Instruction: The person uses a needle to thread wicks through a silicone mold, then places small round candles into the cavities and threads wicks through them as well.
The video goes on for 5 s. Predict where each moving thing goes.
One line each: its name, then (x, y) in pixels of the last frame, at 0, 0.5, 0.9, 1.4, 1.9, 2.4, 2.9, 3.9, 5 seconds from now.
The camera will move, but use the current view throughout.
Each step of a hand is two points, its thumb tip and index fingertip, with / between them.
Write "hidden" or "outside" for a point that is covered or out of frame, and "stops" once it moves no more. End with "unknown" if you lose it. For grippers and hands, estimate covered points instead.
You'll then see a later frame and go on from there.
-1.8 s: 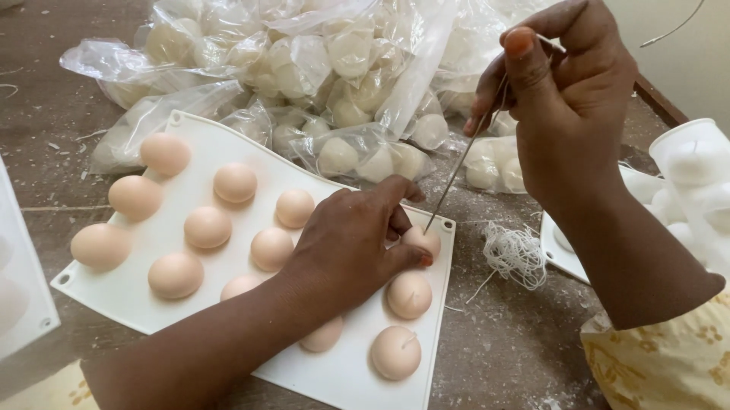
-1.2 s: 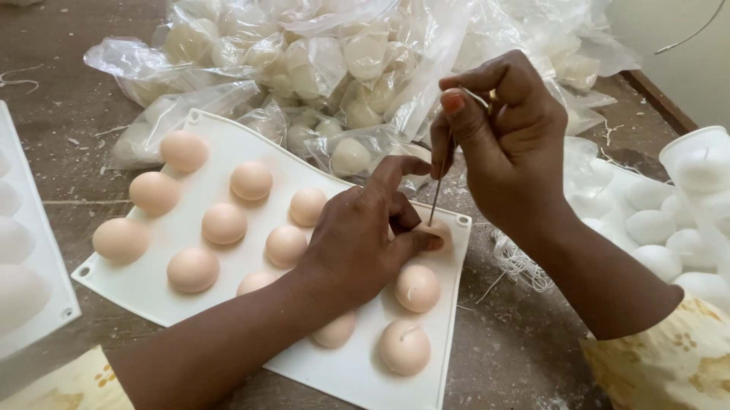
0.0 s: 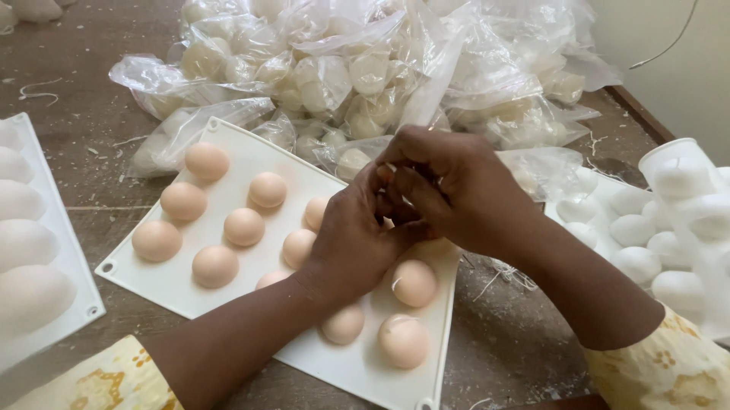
long metal needle: (416, 182) (403, 166) (407, 171) (435, 231) (470, 284) (491, 312) (514, 339) (449, 212) (458, 184)
short white wick: (391, 167) (398, 177) (403, 183) (408, 191) (416, 206) (427, 218) (431, 209) (415, 202) (409, 197)
left hand: (434, 228)/(413, 187) (425, 219)/(390, 198) (420, 217)/(390, 202) (428, 228)/(393, 202) (432, 232)/(395, 199) (437, 238)/(399, 199) (436, 236)/(400, 202) (415, 219)/(397, 196) (403, 213)/(394, 209)
right hand: (391, 174)/(390, 168) (483, 227)/(479, 230) (442, 255)/(434, 257) (475, 302)/(466, 290) (498, 339)/(497, 327) (526, 365)/(516, 350) (550, 390)/(541, 375) (445, 272)/(434, 267) (429, 256)/(418, 258)

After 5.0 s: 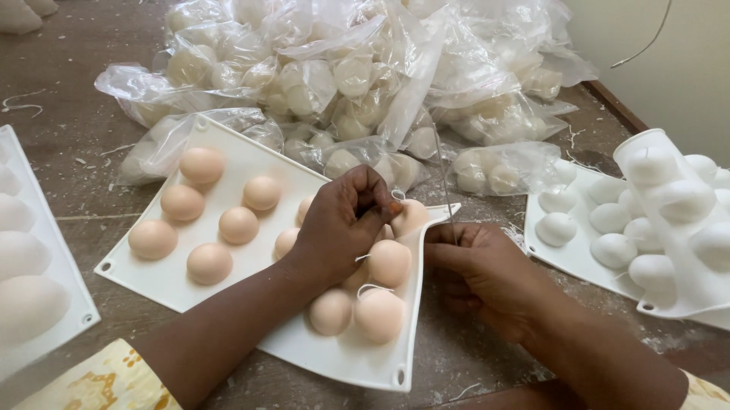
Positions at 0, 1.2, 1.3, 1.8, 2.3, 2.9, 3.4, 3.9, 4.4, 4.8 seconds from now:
white silicone mold with peach domes: (285, 255) (262, 247) (261, 247) (270, 256) (271, 258) (275, 254) (267, 266) stops
long metal needle: (444, 180) (432, 167) (439, 169) (434, 209) (429, 244) (438, 249) (444, 207) (391, 213) (360, 249) (347, 273)
short white wick: (398, 195) (372, 257) (371, 257) (395, 252) (415, 278) (457, 301) (452, 312) stops
left hand: (393, 210)/(385, 206) (376, 231)/(383, 194) (378, 230)/(385, 194) (405, 289)/(410, 218) (408, 291)/(419, 258) (402, 272)/(416, 232) (380, 212)/(379, 178) (388, 186)/(404, 195) (384, 191)/(391, 168) (434, 249)/(431, 238)
right hand: (419, 250)/(409, 253) (391, 241)/(387, 244) (394, 239)/(389, 244) (434, 282)/(437, 288) (444, 304)/(449, 308) (470, 315)/(480, 320) (494, 250)/(481, 246) (465, 279)/(450, 266) (459, 273)/(458, 262) (443, 241)/(445, 228)

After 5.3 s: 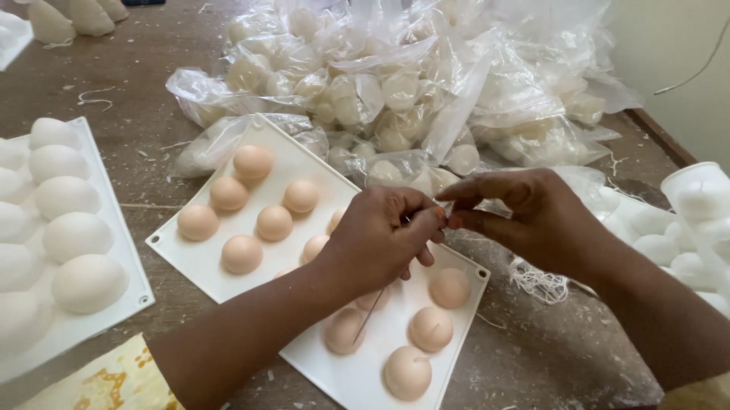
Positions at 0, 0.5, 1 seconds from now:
long metal needle: (371, 310) (324, 285) (315, 301)
short white wick: (447, 214) (374, 203) (368, 208)
left hand: (440, 214)/(442, 231) (370, 212)/(374, 207) (364, 212)/(368, 220)
right hand: (456, 218)/(444, 200) (385, 215)/(382, 208) (379, 224)/(380, 215)

